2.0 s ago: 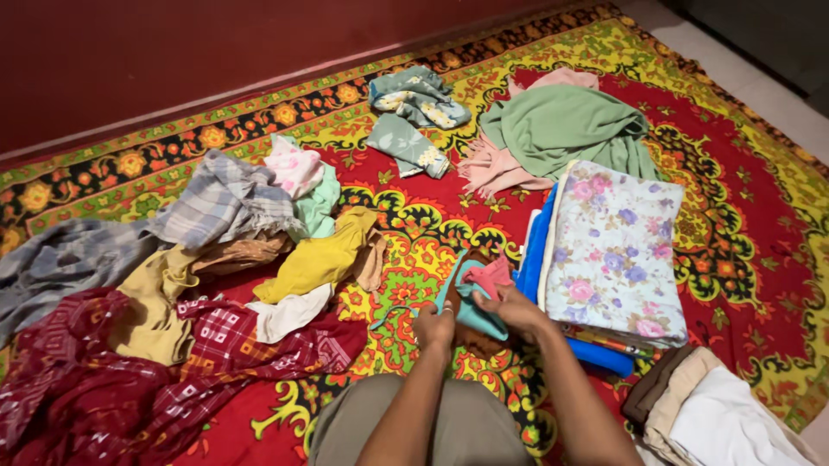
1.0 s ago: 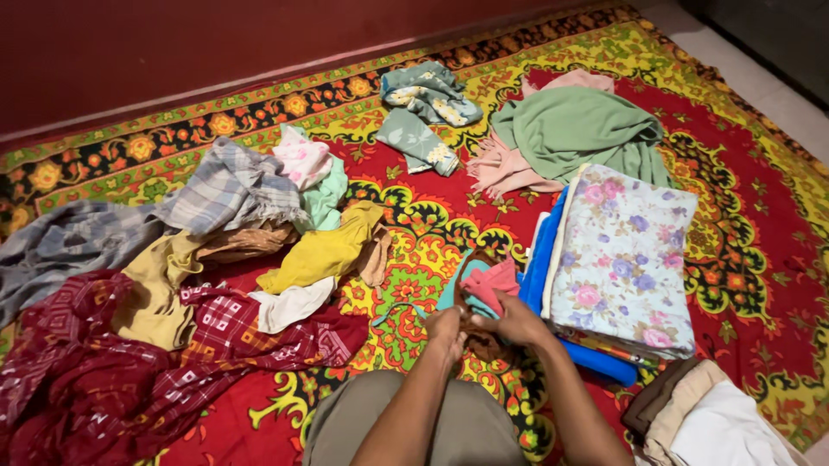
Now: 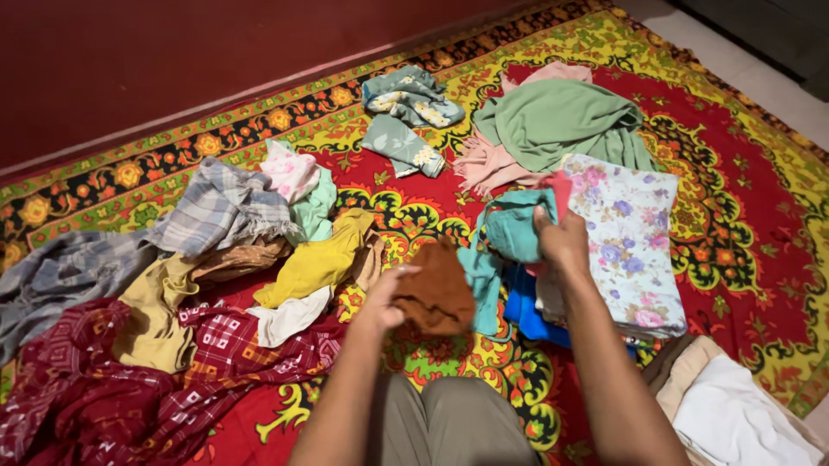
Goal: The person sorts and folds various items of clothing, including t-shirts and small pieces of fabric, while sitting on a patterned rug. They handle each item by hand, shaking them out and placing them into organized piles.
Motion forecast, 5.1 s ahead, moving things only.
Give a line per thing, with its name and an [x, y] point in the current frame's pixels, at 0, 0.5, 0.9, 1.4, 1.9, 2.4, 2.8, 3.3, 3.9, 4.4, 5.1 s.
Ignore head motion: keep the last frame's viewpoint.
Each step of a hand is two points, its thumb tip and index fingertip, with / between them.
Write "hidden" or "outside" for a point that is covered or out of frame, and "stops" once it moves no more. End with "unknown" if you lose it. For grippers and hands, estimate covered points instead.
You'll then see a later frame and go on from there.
brown cloth: [437, 291] [376, 284] [507, 352] outside outside outside outside hidden hidden hidden outside
pink and teal cloth bundle: [518, 230] [469, 289] [481, 291] stops
small white garment: [290, 316] [290, 316] [290, 316] [290, 316] [290, 316] [290, 316] [290, 316] [281, 328] [302, 310] [306, 222] [364, 249]
left hand: [417, 268]/[427, 267] [345, 267]/[362, 263] [427, 294]/[447, 293] [594, 446]/[582, 450] outside [544, 317]/[553, 315] [383, 280]/[383, 271] [314, 370]/[298, 324] [304, 334]/[280, 304] [183, 92]/[225, 79] [187, 197]/[203, 216]
right hand: [535, 210]/[537, 211] [441, 339]/[459, 284] [509, 309]/[470, 304] [664, 449]/[683, 401] outside/[815, 455] [630, 444]/[638, 418] [594, 464]/[604, 419] [351, 324]/[347, 302] [334, 282]/[337, 276] [383, 237]/[386, 218] [493, 206]/[488, 205]

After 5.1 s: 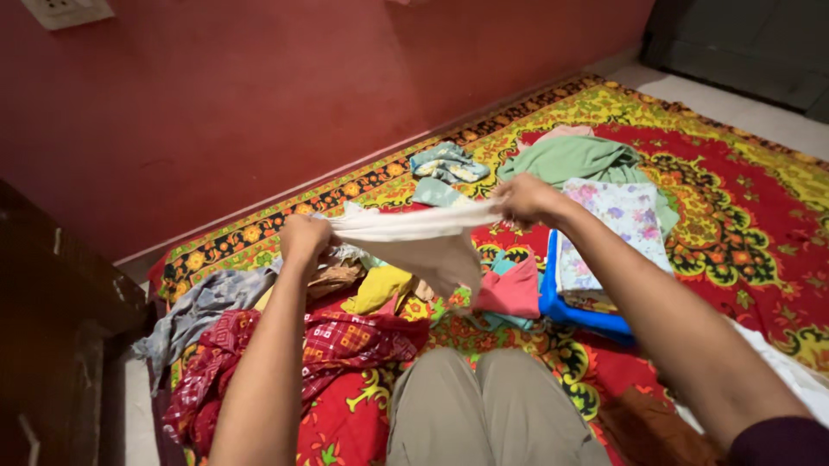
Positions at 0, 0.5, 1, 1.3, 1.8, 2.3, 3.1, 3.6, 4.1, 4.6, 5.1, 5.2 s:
small white garment: [417, 237] [421, 234] [473, 198] [460, 211] [449, 224] [459, 237] [454, 219] [456, 233] [464, 247] [451, 246] [472, 210] [467, 206]
left hand: [321, 221]/[327, 233] [321, 219]/[336, 213] [348, 126]/[361, 126] [347, 156]/[361, 155] [350, 149]/[367, 153] [410, 209]/[450, 227] [398, 207]/[397, 206] [391, 214]/[402, 216] [406, 239]/[412, 240] [392, 226]/[390, 228] [413, 224]/[409, 218] [403, 208]/[408, 205]
right hand: [492, 210]/[490, 211] [505, 205]/[492, 211] [513, 170]/[498, 171] [499, 203]/[469, 204] [490, 222]/[448, 229] [479, 207]/[457, 214] [516, 191]/[513, 196] [512, 200]/[509, 189] [512, 197]/[502, 194] [512, 223]/[504, 211] [532, 188]/[535, 180] [539, 183]/[538, 185]

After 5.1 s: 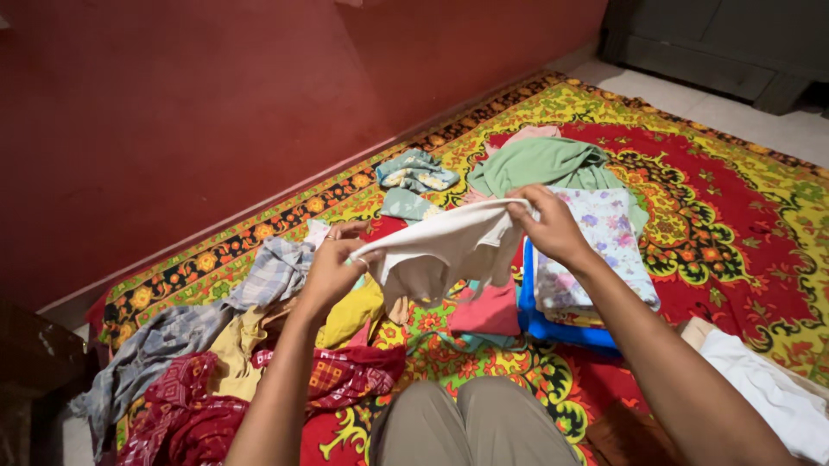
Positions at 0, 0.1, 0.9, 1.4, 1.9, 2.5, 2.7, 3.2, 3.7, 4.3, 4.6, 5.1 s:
brown cloth: [628, 438] [628, 438] [628, 438] [628, 438] [628, 438] [628, 438] [628, 438] [617, 306] [560, 379] stops
small white garment: [443, 246] [436, 246] [452, 265] [584, 289] outside outside [642, 438] [641, 353] [631, 422] [593, 395] stops
yellow t-shirt: [350, 313] [350, 313] [350, 313] [350, 313] [350, 313] [350, 313] [350, 313] [350, 313] [350, 313] [332, 317] [335, 321] [324, 270]
left hand: [381, 254]/[376, 247] [368, 240]/[374, 234] [414, 227]/[426, 213] [569, 264]/[587, 250] outside/[623, 439] [623, 448]/[620, 439] [639, 405]/[636, 402] [622, 338]/[627, 326] [462, 318]/[470, 306] [345, 374]/[326, 338] [346, 378]/[329, 338] [350, 276]/[324, 253]
right hand: [509, 208]/[511, 198] [516, 202]/[515, 203] [442, 258]/[426, 243] [564, 335]/[609, 268] outside outside/[638, 446] [634, 454]/[639, 433] [613, 380]/[645, 336] [574, 458]/[579, 402] [364, 316]/[353, 284] [366, 328]/[366, 303] [360, 234]/[344, 224]

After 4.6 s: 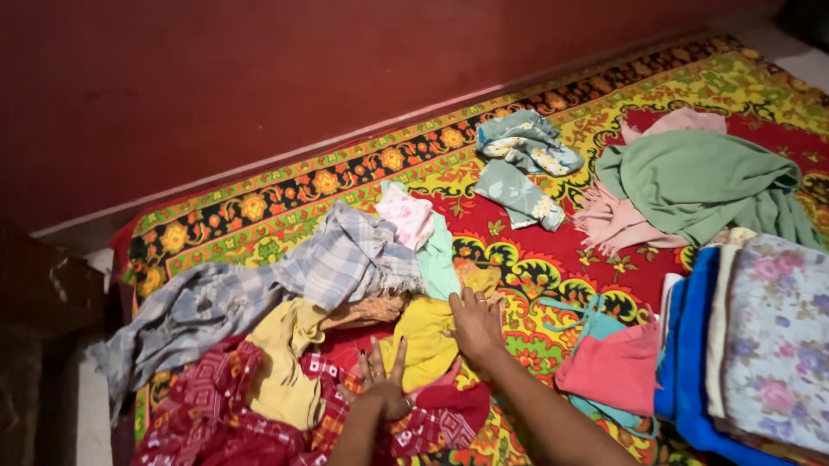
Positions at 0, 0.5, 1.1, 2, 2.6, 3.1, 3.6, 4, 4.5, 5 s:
yellow t-shirt: [427, 337] [474, 306] [529, 368] [603, 413] [527, 352] [536, 377] [549, 386] [547, 433] [595, 375] [627, 381]
left hand: [421, 400]/[402, 339] [494, 314]/[448, 258] [659, 317]/[633, 236] [625, 293]/[613, 286] [506, 226]/[488, 247] [447, 234]/[450, 263] [432, 291]/[435, 325] [424, 325]/[416, 327] [507, 252]/[484, 271] [689, 266]/[681, 239]
right hand: [451, 335]/[455, 303] [537, 260]/[523, 244] [624, 215]/[576, 230] [810, 203]/[658, 217] [663, 268]/[650, 263] [748, 257]/[737, 249] [743, 258]/[727, 261] [740, 313]/[739, 303] [717, 241]/[715, 252] [731, 379]/[661, 252]

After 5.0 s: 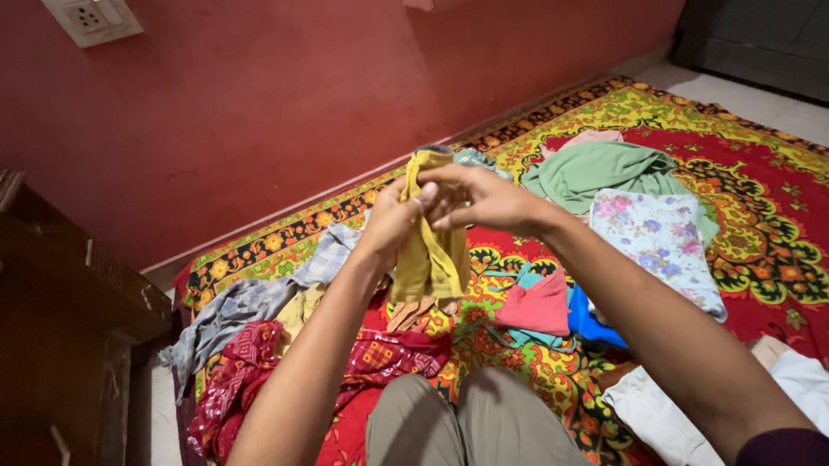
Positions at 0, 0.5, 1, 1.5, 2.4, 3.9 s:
yellow t-shirt: [429, 239] [439, 247] [439, 248] [444, 267] [482, 276] [410, 276]
left hand: [431, 182]/[441, 177] [414, 177]/[431, 173] [418, 191]/[433, 195] [434, 214]/[446, 210] [471, 279]/[465, 290] [367, 313]/[359, 266]
right hand: [447, 218]/[420, 178] [454, 215]/[442, 200] [459, 215]/[449, 210] [471, 205]/[447, 213] [526, 189]/[493, 200] [360, 218]/[362, 215]

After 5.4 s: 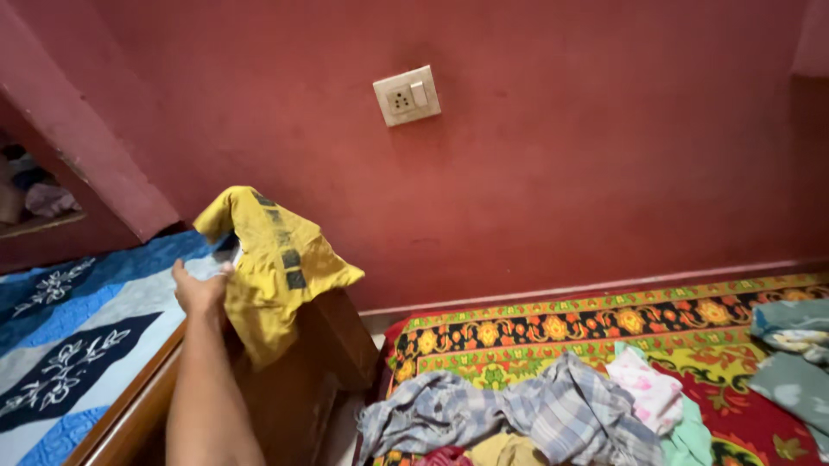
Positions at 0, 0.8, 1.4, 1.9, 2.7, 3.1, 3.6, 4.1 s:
yellow t-shirt: [276, 265] [340, 279] stops
left hand: [229, 269]/[180, 262] outside outside outside outside outside outside outside
right hand: [678, 465]/[685, 445] outside outside outside outside outside outside outside

